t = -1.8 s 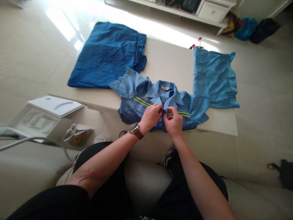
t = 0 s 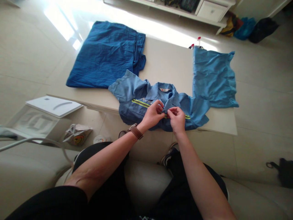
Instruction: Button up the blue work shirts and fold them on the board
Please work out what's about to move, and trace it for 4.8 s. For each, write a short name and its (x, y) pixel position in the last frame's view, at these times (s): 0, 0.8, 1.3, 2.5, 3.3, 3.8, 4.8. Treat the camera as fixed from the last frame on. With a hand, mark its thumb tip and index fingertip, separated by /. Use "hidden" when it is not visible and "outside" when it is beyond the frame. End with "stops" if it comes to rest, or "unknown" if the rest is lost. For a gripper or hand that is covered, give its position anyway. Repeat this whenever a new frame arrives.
light blue work shirt with yellow stripes: (163, 112) (161, 112) (159, 114) (193, 164) (158, 94) (155, 96) (148, 93)
left hand: (163, 114)/(163, 108) (151, 108)/(152, 105) (137, 100)/(133, 88) (101, 122)/(102, 121) (158, 102)/(155, 89) (159, 120)/(160, 114) (162, 121)/(168, 117)
right hand: (167, 109)/(169, 111) (176, 115)/(175, 112) (185, 115)/(189, 106) outside (211, 90)/(213, 90) (205, 96)/(205, 99) (139, 128)/(140, 118)

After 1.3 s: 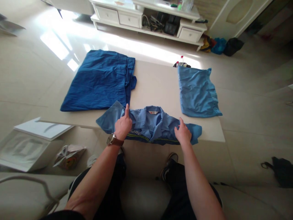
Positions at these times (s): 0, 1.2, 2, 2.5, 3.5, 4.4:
light blue work shirt with yellow stripes: (152, 130) (178, 186) (149, 111) (147, 113) (139, 114) (139, 114)
left hand: (130, 119)/(126, 108) (94, 155)/(96, 152) (149, 120)/(146, 108) (153, 136)/(153, 129) (155, 136)/(160, 132) (152, 130)/(154, 126)
right hand: (176, 128)/(179, 119) (274, 180)/(262, 169) (195, 104)/(198, 103) (192, 109)/(193, 110) (132, 150)/(133, 139) (137, 146)/(140, 131)

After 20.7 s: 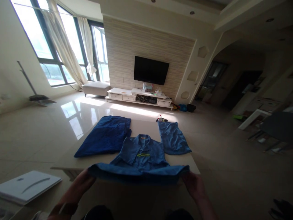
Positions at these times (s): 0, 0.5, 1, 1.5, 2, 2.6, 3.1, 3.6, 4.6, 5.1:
light blue work shirt with yellow stripes: (141, 163) (143, 149) (142, 149) (150, 168) (179, 117) (169, 134) (170, 137) stops
dark blue work shirt with yellow stripe: (104, 136) (104, 136) (104, 136) (104, 136) (104, 136) (104, 136) (104, 136) (115, 125) (150, 204) (176, 207)
right hand: (189, 171)/(186, 168) (168, 153)/(171, 150) (165, 159)/(166, 159) (185, 161)/(186, 160) (208, 128)/(209, 127) (168, 150)/(168, 150) (147, 162)/(148, 163) (147, 161)/(147, 162) (170, 116)/(172, 119) (249, 140)/(267, 146)

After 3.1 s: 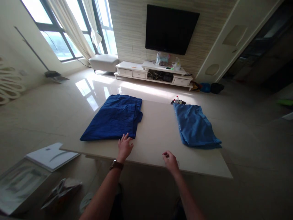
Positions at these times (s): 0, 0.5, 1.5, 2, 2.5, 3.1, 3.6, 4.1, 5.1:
dark blue work shirt with yellow stripe: (114, 118) (117, 108) hidden hidden (210, 97) (198, 121) (171, 218) (162, 91) (157, 143)
left hand: (131, 144)/(133, 141) (97, 98)/(99, 98) unknown

